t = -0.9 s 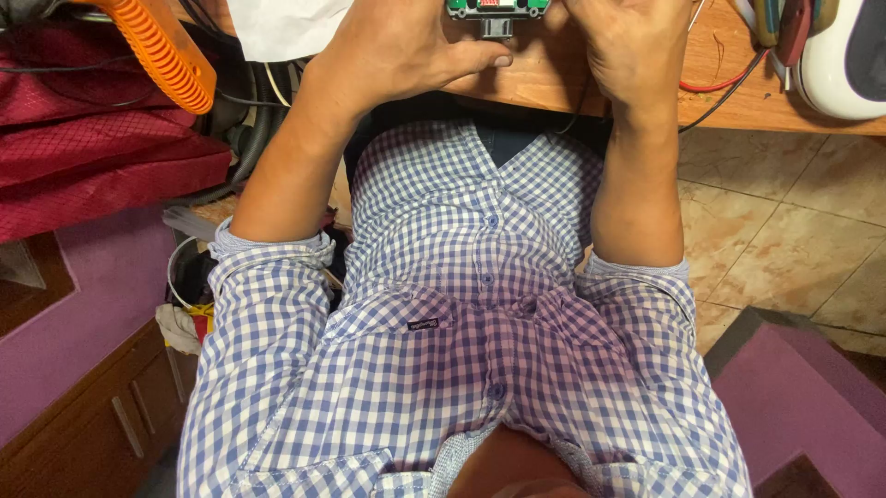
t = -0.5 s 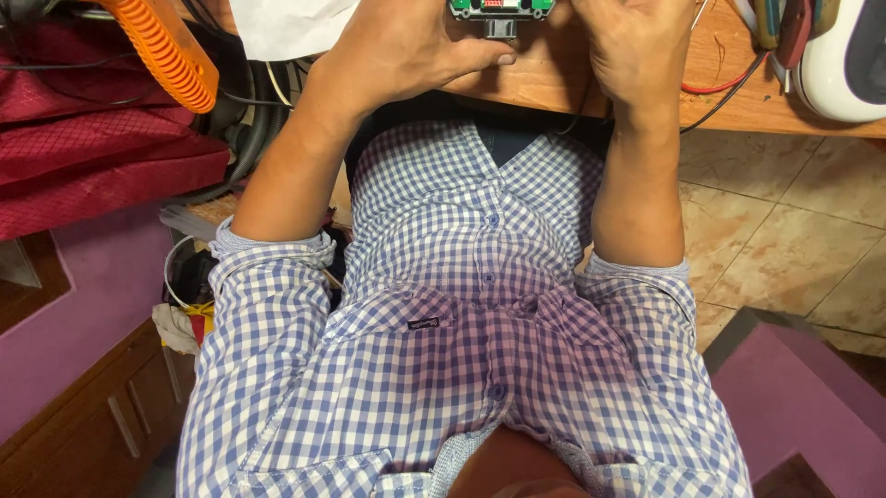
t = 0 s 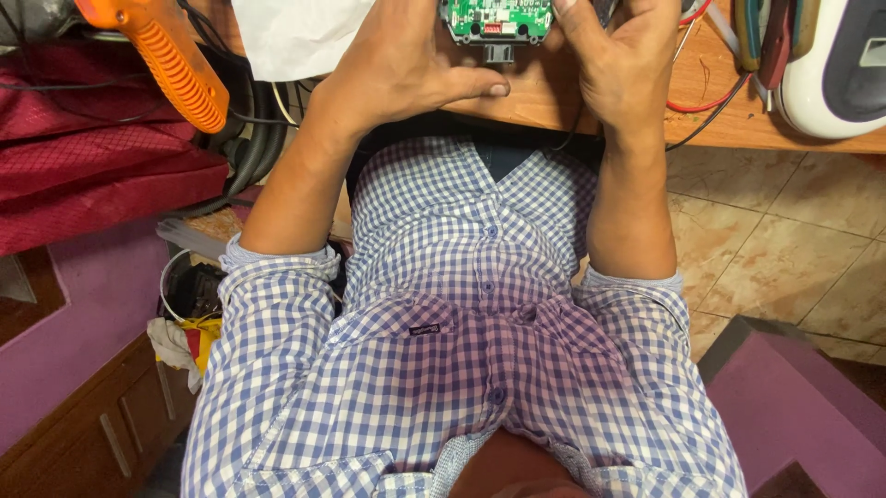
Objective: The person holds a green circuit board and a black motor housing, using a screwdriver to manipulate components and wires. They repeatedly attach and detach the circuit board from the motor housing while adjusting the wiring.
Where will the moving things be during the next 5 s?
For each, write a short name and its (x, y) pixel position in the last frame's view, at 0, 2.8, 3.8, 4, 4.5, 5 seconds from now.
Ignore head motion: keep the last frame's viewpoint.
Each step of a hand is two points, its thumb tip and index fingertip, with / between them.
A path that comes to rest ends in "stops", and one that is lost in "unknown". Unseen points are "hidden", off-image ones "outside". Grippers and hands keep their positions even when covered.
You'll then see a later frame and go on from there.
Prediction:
black housing with purple batteries: (497, 46) (504, 35) (513, 42) (516, 51) stops
clear-handled screwdriver: (606, 8) (677, 44) hidden hidden (620, 46) (624, 47)
right hand: outside/(564, 3) (567, 12)/(557, 30) (677, 4)/(691, 15) (638, 8)/(655, 28) (571, 42)/(580, 31) (580, 45)/(588, 39)

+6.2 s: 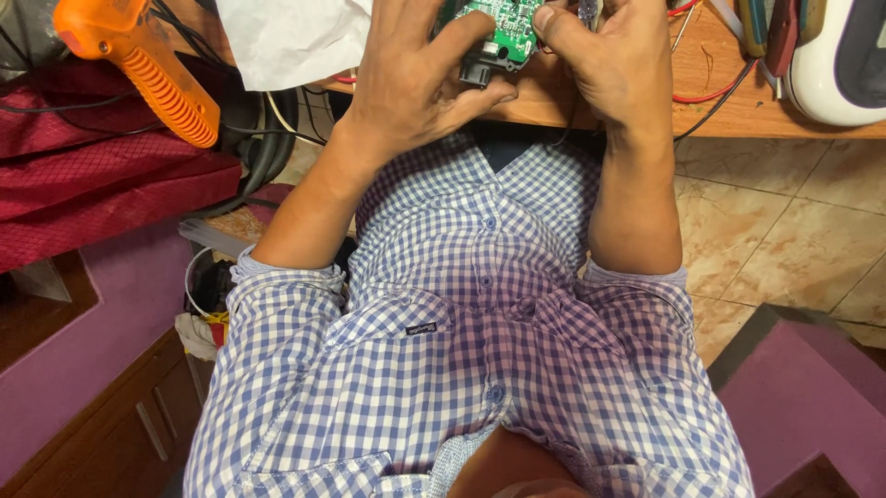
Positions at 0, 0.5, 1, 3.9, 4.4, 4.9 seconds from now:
clear-handled screwdriver: (590, 12) (590, 5) (589, 4) hidden hidden (632, 50)
left hand: (496, 94)/(488, 32) (499, 94)/(488, 27) (495, 91)/(503, 23) unknown
right hand: (544, 15)/(553, 16) (544, 13)/(554, 3) (547, 11)/outside outside unknown

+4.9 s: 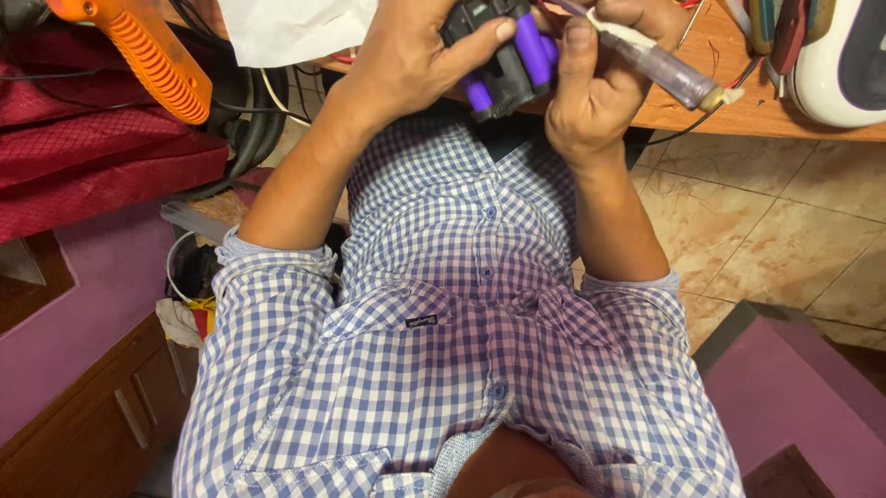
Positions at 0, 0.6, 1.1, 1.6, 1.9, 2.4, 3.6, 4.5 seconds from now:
black housing with purple batteries: (504, 62) (500, 49) stops
clear-handled screwdriver: (651, 58) (598, 20) outside outside outside outside outside outside
left hand: (503, 29)/outside (485, 37)/outside (478, 32)/outside (481, 24)/outside (485, 23)/outside (485, 19)/outside (475, 26)/outside (483, 16)/outside
right hand: (581, 25)/(606, 6) (574, 14)/outside outside outside outside outside outside outside

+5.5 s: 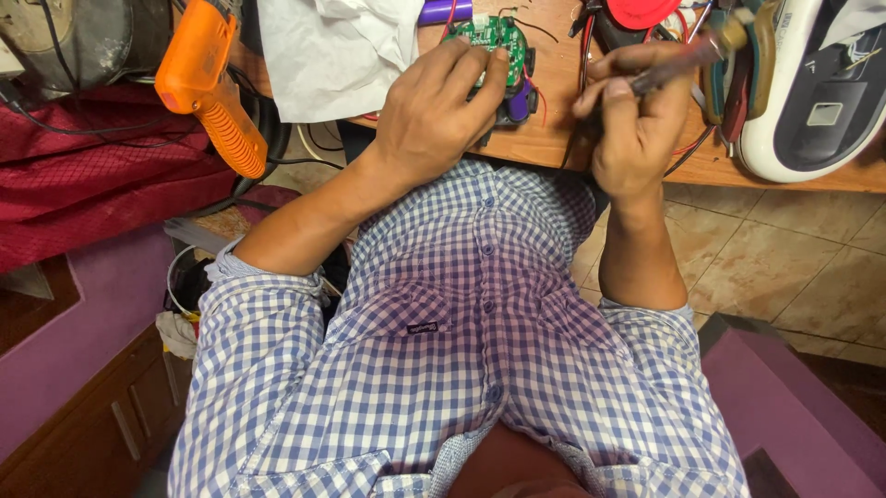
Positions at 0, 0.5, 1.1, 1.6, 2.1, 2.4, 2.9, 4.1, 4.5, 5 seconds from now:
green circuit board: (491, 48) (507, 91) (517, 98) (526, 97) (528, 98) (528, 97) (519, 86) (500, 74) stops
black housing with purple batteries: (509, 102) (530, 120) (519, 123) (519, 137) (521, 139) (519, 138) (489, 114) (469, 65) stops
clear-handled screwdriver: (671, 66) (584, 17) (584, 25) stops
left hand: (488, 94)/(502, 51) (510, 140)/(522, 101) (531, 191)/(524, 125) (458, 93)/(469, 58) (482, 128)/(471, 83) (481, 124)/(472, 81) (461, 83)/(458, 53) (474, 70)/(474, 29) stops
right hand: (621, 81)/(631, 59) (588, 45)/(599, 15) (547, 112)/(566, 71) (554, 109)/(573, 72) (558, 106)/(575, 69) (556, 105)/(573, 66) (535, 113)/(575, 82) (536, 90)/(548, 61) (538, 98)/(545, 57) (538, 97)/(549, 63)

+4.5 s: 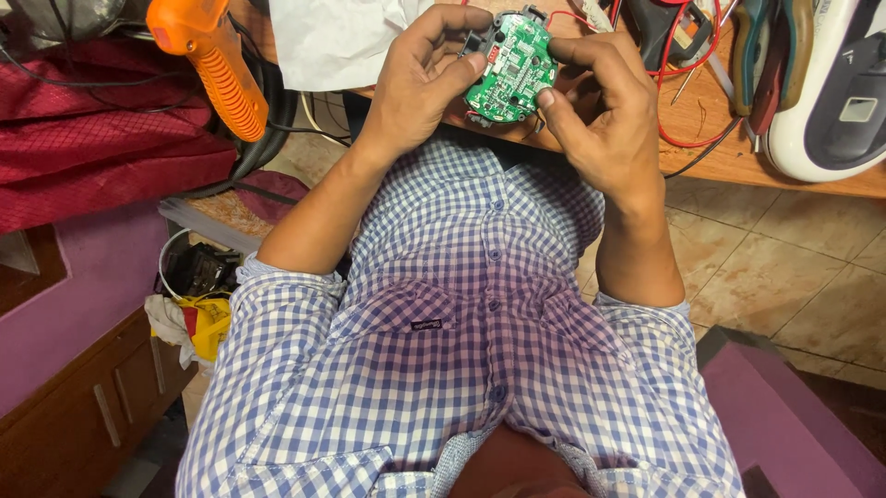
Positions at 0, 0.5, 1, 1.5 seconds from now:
green circuit board: (511, 66) (514, 66) (574, 65) (596, 68)
black housing with purple batteries: (479, 50) (482, 50) (541, 67) (573, 69)
left hand: (478, 61)/(486, 20) (483, 57)/(488, 16) (526, 87)/(549, 30) (566, 83)/(592, 29)
right hand: (547, 92)/(557, 50) (547, 91)/(561, 57) (559, 129)/(591, 63) (604, 92)/(615, 54)

